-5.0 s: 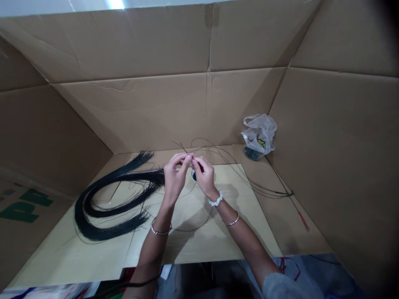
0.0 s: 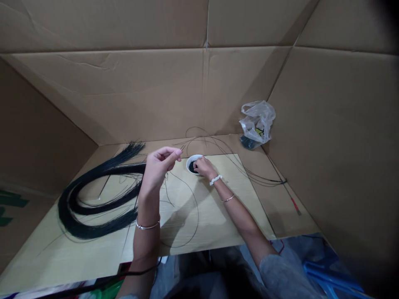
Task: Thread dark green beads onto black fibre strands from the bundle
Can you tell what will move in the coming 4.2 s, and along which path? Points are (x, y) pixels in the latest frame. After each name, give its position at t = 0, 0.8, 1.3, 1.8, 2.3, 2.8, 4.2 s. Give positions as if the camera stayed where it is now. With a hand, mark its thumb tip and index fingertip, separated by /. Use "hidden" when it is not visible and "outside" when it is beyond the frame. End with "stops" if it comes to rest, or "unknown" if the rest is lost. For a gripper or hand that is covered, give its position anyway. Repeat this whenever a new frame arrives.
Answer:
dark green bead: hidden hidden (196, 148) (198, 152) (196, 153) (194, 155) (192, 156)
left hand: (182, 151)/(181, 156) (185, 151)/(184, 155) (195, 150)/(194, 153) (195, 155)/(194, 160) (194, 156)/(190, 164) (193, 157)/(189, 164) (192, 157)/(186, 165)
right hand: (197, 167)/(196, 170) (194, 153)/(193, 157) (199, 145)/(194, 149) (201, 147)/(194, 149) (199, 151)/(193, 150) (197, 153)/(192, 151) (194, 154)/(190, 153)

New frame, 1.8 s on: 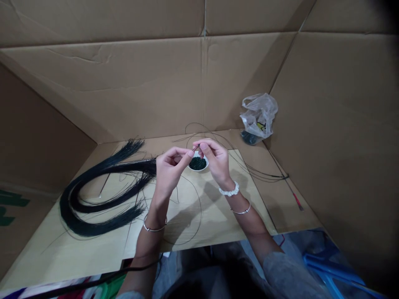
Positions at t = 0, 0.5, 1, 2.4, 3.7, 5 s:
left hand: (194, 152)/(193, 157) (193, 153)/(189, 161) (191, 154)/(187, 161) (190, 154)/(185, 162) (188, 154)/(187, 158) (188, 153)/(185, 158)
right hand: (200, 143)/(193, 145) (197, 147)/(191, 146) (195, 149)/(190, 148) (192, 150)/(189, 149) stops

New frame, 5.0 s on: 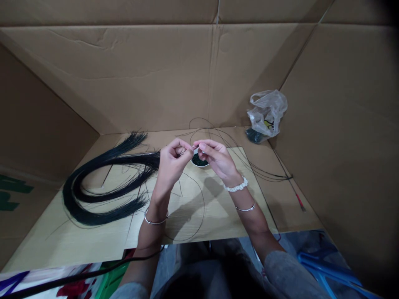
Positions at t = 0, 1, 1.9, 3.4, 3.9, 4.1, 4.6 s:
left hand: (195, 148)/(191, 153) (195, 149)/(193, 152) (199, 153)/(195, 156) (203, 150)/(198, 153) (199, 149)/(195, 153) (192, 147)/(188, 152) (187, 144)/(191, 141)
right hand: (198, 145)/(194, 144) (198, 145)/(196, 144) (198, 153)/(200, 150) (207, 146)/(210, 152) (224, 135)/(221, 140) (206, 140)/(204, 143) (197, 151)/(196, 155)

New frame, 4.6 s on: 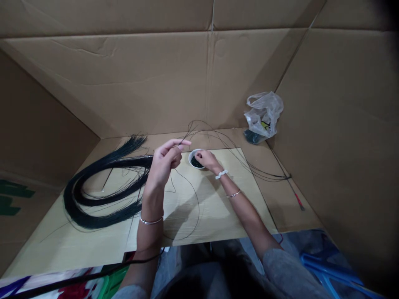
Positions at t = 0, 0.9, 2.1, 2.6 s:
left hand: (185, 146)/(189, 144) (202, 150)/(202, 157) stops
right hand: (196, 153)/(195, 157) (201, 146)/(203, 151) (209, 142)/(206, 145) (208, 142)/(209, 147)

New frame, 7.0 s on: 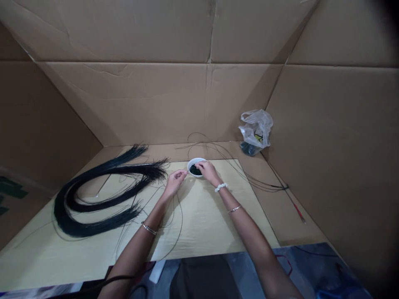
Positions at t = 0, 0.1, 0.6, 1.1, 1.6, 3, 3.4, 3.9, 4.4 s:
thin black fibre strand: (182, 214) (183, 215) (185, 217) (182, 201) (179, 203) (180, 203) (179, 204) (176, 204) (174, 206)
dark green bead: hidden hidden hidden hidden (189, 151) (191, 153) (190, 155) (188, 156) (186, 160)
left hand: (190, 172)/(189, 174) (190, 172)/(190, 174) (195, 175)/(194, 176) (188, 150)/(189, 149) (186, 154)/(188, 154) (187, 156)/(186, 158) (188, 155)/(186, 159) (187, 158)/(185, 161) (185, 163)/(184, 164)

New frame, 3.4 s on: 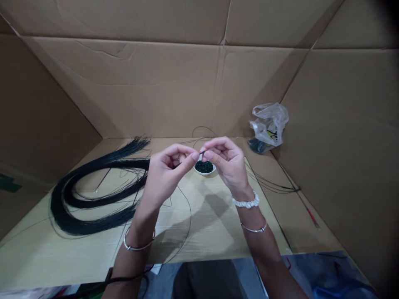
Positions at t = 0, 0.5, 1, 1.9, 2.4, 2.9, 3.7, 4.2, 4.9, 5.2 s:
dark green bead: (203, 154) (200, 155) (199, 160) (197, 162) (197, 165) (196, 165) (197, 159) stops
left hand: (200, 154)/(197, 158) (198, 157)/(195, 160) (197, 163)/(194, 164) (193, 165)/(192, 166) (192, 167)/(191, 169) (193, 167)/(190, 171) (195, 157)/(191, 163) stops
right hand: (203, 154)/(206, 147) (201, 156)/(203, 141) (202, 161)/(199, 140) (201, 163)/(198, 139) (201, 166)/(190, 145) (200, 168)/(189, 146) (197, 160)/(198, 156) (199, 156)/(199, 151) (197, 157)/(199, 152) (197, 158)/(199, 152)

